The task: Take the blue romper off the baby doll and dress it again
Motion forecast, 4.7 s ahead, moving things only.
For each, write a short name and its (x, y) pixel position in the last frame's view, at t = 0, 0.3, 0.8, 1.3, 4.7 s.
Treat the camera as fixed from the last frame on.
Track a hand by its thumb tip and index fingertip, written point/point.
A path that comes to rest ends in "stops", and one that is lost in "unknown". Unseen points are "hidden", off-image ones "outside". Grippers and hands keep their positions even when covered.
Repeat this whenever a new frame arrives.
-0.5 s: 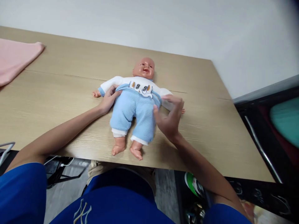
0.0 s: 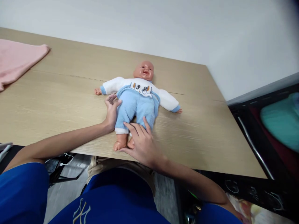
left hand: (120, 100)/(112, 96) (122, 103)/(113, 97) (120, 85)/(120, 88) (119, 84)/(119, 89) (125, 90)/(124, 82)
right hand: (117, 149)/(122, 124) (118, 146)/(122, 132) (123, 101)/(123, 94) (119, 89)/(110, 85) (148, 88)/(147, 89)

